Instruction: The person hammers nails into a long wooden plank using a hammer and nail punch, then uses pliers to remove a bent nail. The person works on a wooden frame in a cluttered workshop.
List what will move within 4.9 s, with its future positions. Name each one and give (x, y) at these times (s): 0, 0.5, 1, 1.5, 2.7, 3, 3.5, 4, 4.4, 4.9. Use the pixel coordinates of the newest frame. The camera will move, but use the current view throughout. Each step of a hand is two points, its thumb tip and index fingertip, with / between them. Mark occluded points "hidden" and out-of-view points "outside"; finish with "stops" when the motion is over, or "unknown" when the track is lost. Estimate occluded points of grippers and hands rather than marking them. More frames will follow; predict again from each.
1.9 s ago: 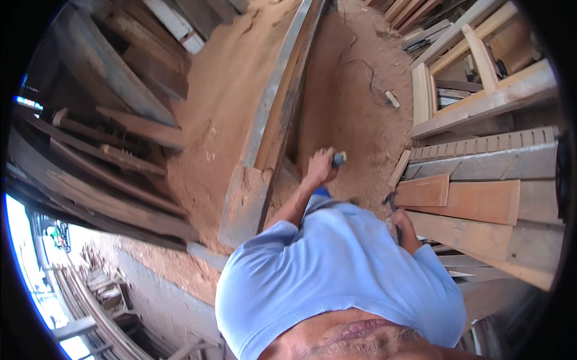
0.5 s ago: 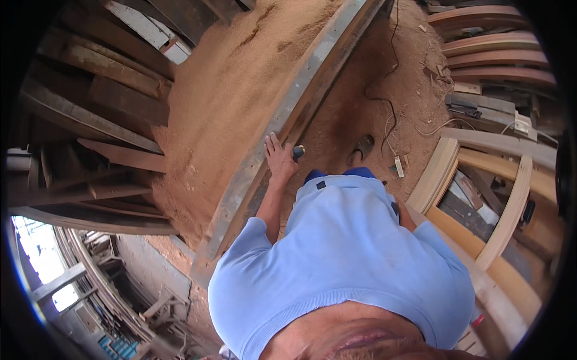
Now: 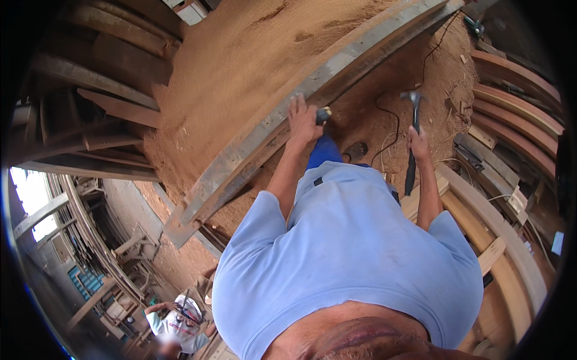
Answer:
black claw hammer: (416, 128) (372, 42) (362, 24) (346, 39) (353, 7) (348, 13) (341, 17) (335, 38) (336, 33) (341, 32)
chisel-like punch with black and yellow handle: (322, 115) (303, 55) (306, 60) (313, 59) (312, 61) (306, 61) (305, 65) (305, 67) (309, 63) (304, 67)
left hand: (321, 120)/(315, 107) (313, 48)/(307, 48) (317, 57)/(309, 56) (325, 59)/(318, 56) (323, 58)/(310, 56) (320, 59)/(309, 57) (317, 58)/(305, 59) (319, 61)/(306, 61) stops
right hand: (410, 128)/(408, 133) (370, 47)/(369, 54) (362, 25)/(363, 36) (352, 37)/(358, 42) (353, 10)/(358, 18) (350, 16)/(356, 25) (342, 20)/(350, 25) (339, 37)/(348, 39) (342, 30)/(350, 33) (346, 32)/(357, 37)

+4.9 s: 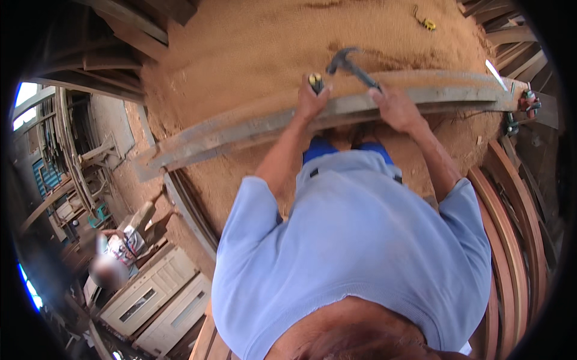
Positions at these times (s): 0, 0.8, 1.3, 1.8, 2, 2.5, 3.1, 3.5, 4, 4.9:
black claw hammer: (370, 83) (376, 72) (408, 101) (409, 104) (407, 101) (396, 81) (401, 72) (397, 66) stops
chisel-like punch with black and yellow handle: (316, 85) (327, 82) (340, 80) (349, 88) (331, 77) (324, 96) (326, 101) stops
left hand: (333, 89)/(320, 80) (340, 89)/(328, 80) (350, 83)/(344, 80) (362, 94)/(348, 84) (348, 79)/(331, 75) (332, 108)/(322, 95) (328, 120)/(330, 99) (328, 120)/(329, 97) stops
right hand: (373, 89)/(382, 95) (371, 77)/(377, 80) (404, 99)/(409, 105) (405, 108)/(412, 114) (404, 104)/(410, 108) (392, 89)/(401, 84) (393, 80)/(402, 79) (385, 72)/(395, 71) (381, 69)/(390, 68) (378, 68)/(388, 66)

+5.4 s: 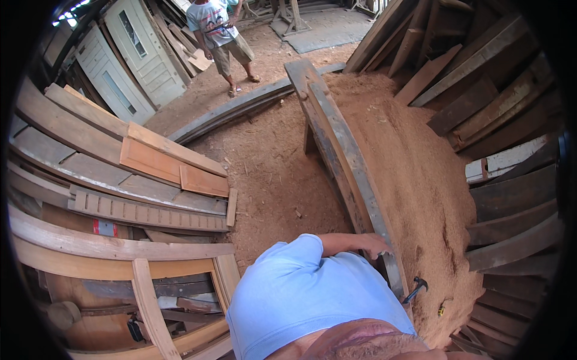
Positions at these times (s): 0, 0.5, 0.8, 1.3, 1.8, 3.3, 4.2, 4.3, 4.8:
black claw hammer: (413, 293) (413, 294) (413, 294) (412, 293) (405, 299) (415, 279) (418, 296) (417, 297) (406, 290)
chisel-like punch with black and yellow handle: (384, 252) (385, 252) (385, 253) (384, 252) (382, 246) (402, 273) (406, 262) stops
left hand: (374, 257)/(390, 253) (373, 257)/(389, 253) (374, 257)/(390, 253) (372, 257)/(388, 253) (380, 255)/(385, 244) (395, 275)/(404, 270) stops
right hand: (409, 283)/(410, 290) (410, 284)/(411, 291) (410, 285)/(411, 292) (407, 286)/(409, 292) (401, 296)/(399, 304) (417, 269)/(413, 273) (420, 296)/(422, 291) (419, 297)/(420, 292) (407, 293)/(410, 291)

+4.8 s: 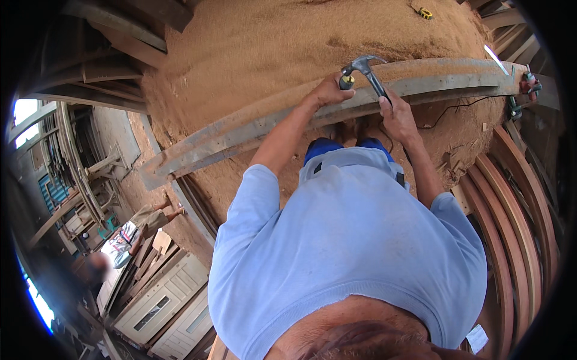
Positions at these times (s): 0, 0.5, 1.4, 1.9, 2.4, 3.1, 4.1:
black claw hammer: (381, 93) (400, 111) (427, 119) (391, 123) (394, 121) (394, 121) (398, 84)
chisel-like punch with black and yellow handle: (345, 83) (352, 88) (358, 93) (358, 92) (356, 97) (317, 77) (341, 82)
left hand: (355, 93)/(352, 84) (357, 100)/(357, 88) (360, 104)/(359, 94) (360, 107)/(360, 91) (357, 110)/(359, 98) (332, 82)/(323, 73) (350, 90)/(349, 82)
right hand: (385, 96)/(384, 85) (401, 111)/(399, 105) (415, 120)/(410, 114) (396, 120)/(393, 119) (393, 118)/(390, 121) (392, 116)/(386, 116) (400, 82)/(400, 80)

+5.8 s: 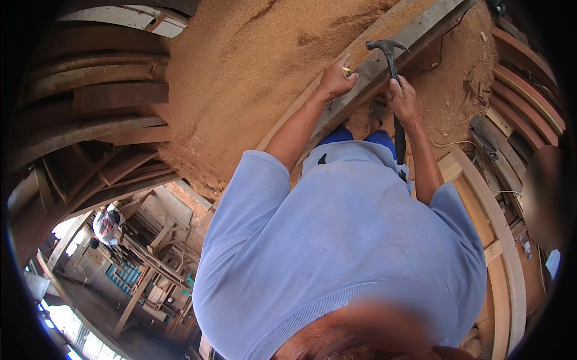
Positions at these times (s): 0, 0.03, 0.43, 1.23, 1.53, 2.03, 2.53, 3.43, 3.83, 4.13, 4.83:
black claw hammer: (395, 85) (395, 86) (402, 79) (404, 80) (395, 90) (401, 105) (412, 109) (423, 120) (408, 120) (396, 117) (415, 106)
chisel-like punch with black and yellow handle: (345, 73) (345, 72) (345, 70) (349, 73) (347, 76) (352, 71) (354, 81) (357, 86) (356, 85) (355, 94) (350, 80)
left hand: (356, 75)/(347, 54) (356, 76)/(347, 54) (358, 77)/(349, 53) (362, 83)/(346, 66) (356, 84)/(348, 70) (362, 78)/(354, 71) (361, 92)/(358, 82) (361, 99)/(361, 85) (363, 99)/(361, 86) (358, 107)/(360, 98) (359, 91)/(354, 82)
right hand: (391, 80)/(387, 79) (391, 81)/(387, 80) (400, 71)/(393, 66) (399, 79)/(393, 76) (392, 88)/(387, 85) (398, 101)/(395, 92) (409, 109)/(410, 97) (418, 120)/(413, 114) (403, 120)/(402, 113) (392, 119)/(391, 109) (412, 103)/(411, 93)

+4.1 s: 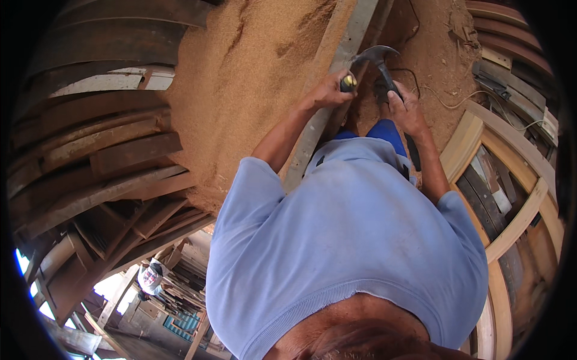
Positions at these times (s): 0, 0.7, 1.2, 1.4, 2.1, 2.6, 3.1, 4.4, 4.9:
black claw hammer: (393, 90) (407, 71) (382, 76) (414, 54) (379, 64) (368, 51) (376, 64) (379, 114) (362, 128)
chisel-like punch with black and yellow handle: (347, 84) (337, 73) (332, 69) (333, 71) (335, 73) (333, 82) (279, 84) (299, 135) (299, 133)
left hand: (354, 95)/(353, 85) (350, 80)/(341, 73) (348, 78)/(340, 73) (347, 80)/(338, 75) (347, 82)/(341, 69) (347, 87)/(339, 82) (300, 83)/(290, 81) (320, 141)/(294, 126) (320, 142)/(295, 126)
right hand: (390, 93)/(386, 85) (402, 69)/(398, 61) (381, 80)/(380, 65) (403, 54)/(401, 45) (378, 68)/(375, 59) (365, 53)/(368, 39) (373, 67)/(370, 62) (374, 121)/(376, 106) (361, 134)/(359, 118)

